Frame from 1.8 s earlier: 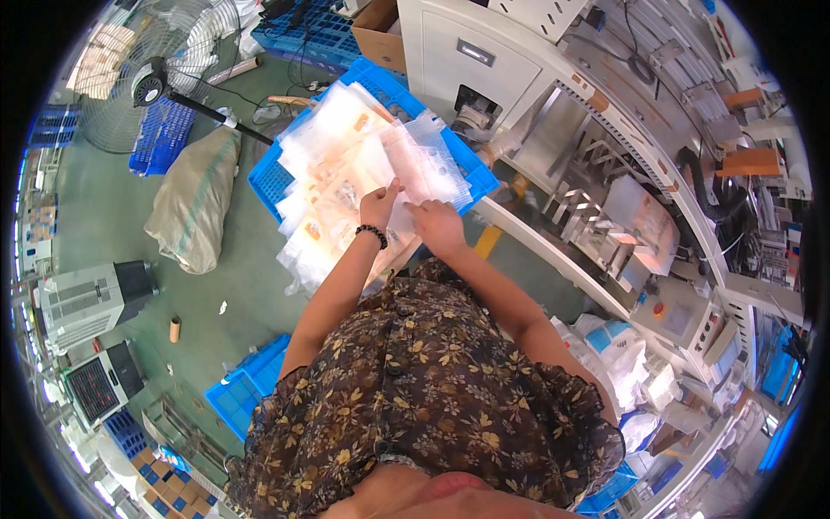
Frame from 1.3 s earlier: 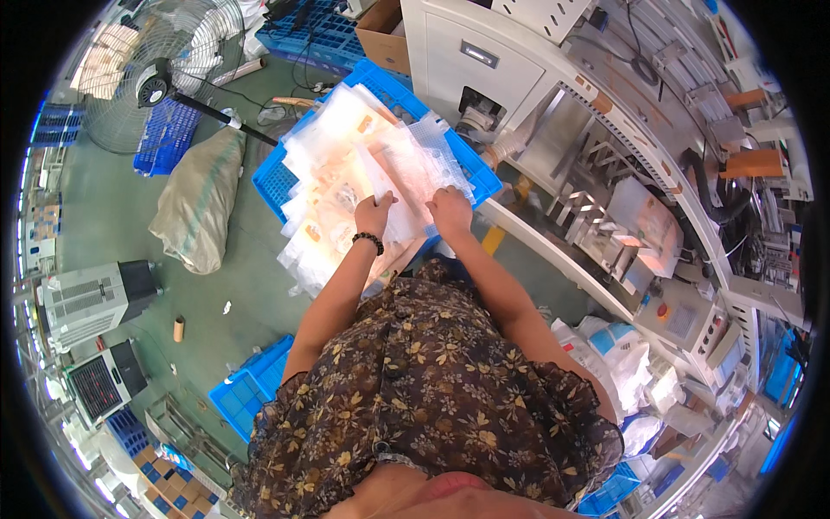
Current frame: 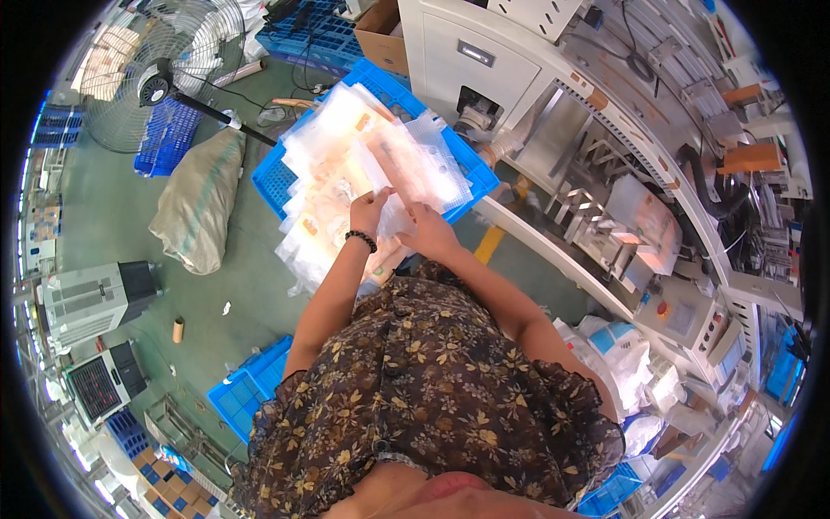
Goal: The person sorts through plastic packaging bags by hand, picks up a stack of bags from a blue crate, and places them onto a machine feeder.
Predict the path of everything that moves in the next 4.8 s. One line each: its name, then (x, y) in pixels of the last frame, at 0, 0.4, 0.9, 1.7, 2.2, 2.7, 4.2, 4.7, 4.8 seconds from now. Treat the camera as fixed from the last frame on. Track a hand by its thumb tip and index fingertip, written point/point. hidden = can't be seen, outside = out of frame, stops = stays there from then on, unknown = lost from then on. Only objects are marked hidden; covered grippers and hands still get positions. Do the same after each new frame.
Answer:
stack of orange and white printed plastic bags: (371, 195) (373, 194) (373, 195) (371, 195) (368, 196) (368, 193) (273, 261) (284, 346) (296, 338)
left hand: (390, 188)/(392, 195) (386, 185)/(382, 199) (400, 196)/(393, 210) (389, 196)/(390, 204) (384, 190)/(388, 199) (399, 189)/(399, 199) (229, 298)/(234, 288) (271, 341)/(277, 333) (300, 337)/(298, 329)
right hand: (401, 238)/(413, 211) (414, 233)/(419, 199) (399, 231)/(399, 205) (432, 199)/(445, 183) (433, 193)/(444, 183) (407, 222)/(404, 215) (353, 261)/(347, 259) (344, 330)/(334, 325) (335, 336)/(325, 325)

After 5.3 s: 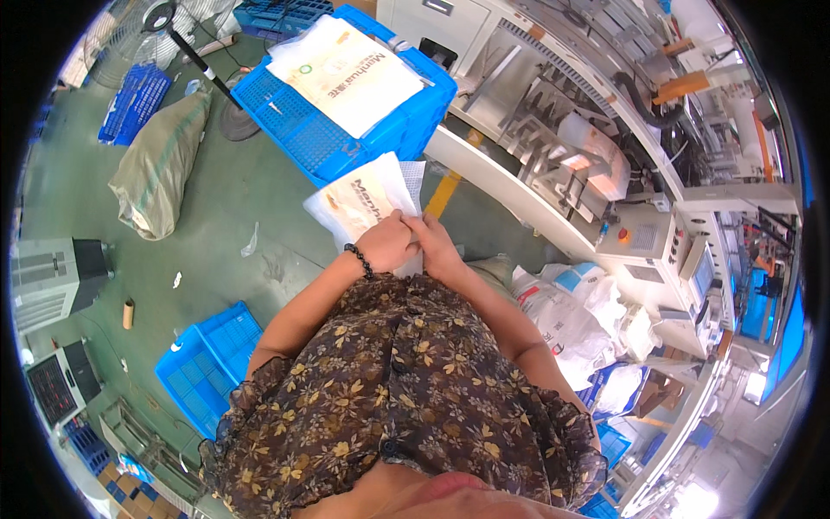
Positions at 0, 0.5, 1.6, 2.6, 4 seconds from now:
stack of orange and white printed plastic bags: (371, 208) (484, 210) (638, 261) (682, 232) (614, 267)
left hand: (412, 247)/(408, 238) (511, 246)/(504, 243) (616, 231)/(629, 205) (626, 201)/(621, 240) (582, 205)/(587, 206)
right hand: (410, 217)/(407, 220) (516, 231)/(520, 235) (697, 244)/(698, 235) (727, 240)/(728, 244) (685, 284)/(688, 283)

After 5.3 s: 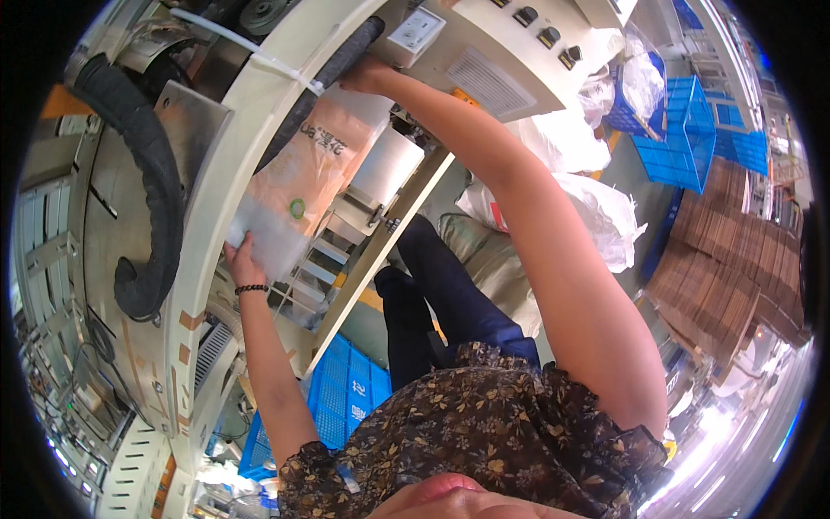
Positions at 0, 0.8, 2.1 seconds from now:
stack of orange and white printed plastic bags: (306, 171) (302, 174) (315, 133)
left hand: (251, 228)/(234, 215) (255, 232)/(247, 226) (252, 260)/(248, 249)
right hand: (340, 71)/(333, 54) (368, 93)/(365, 75) (439, 376)/(438, 371)

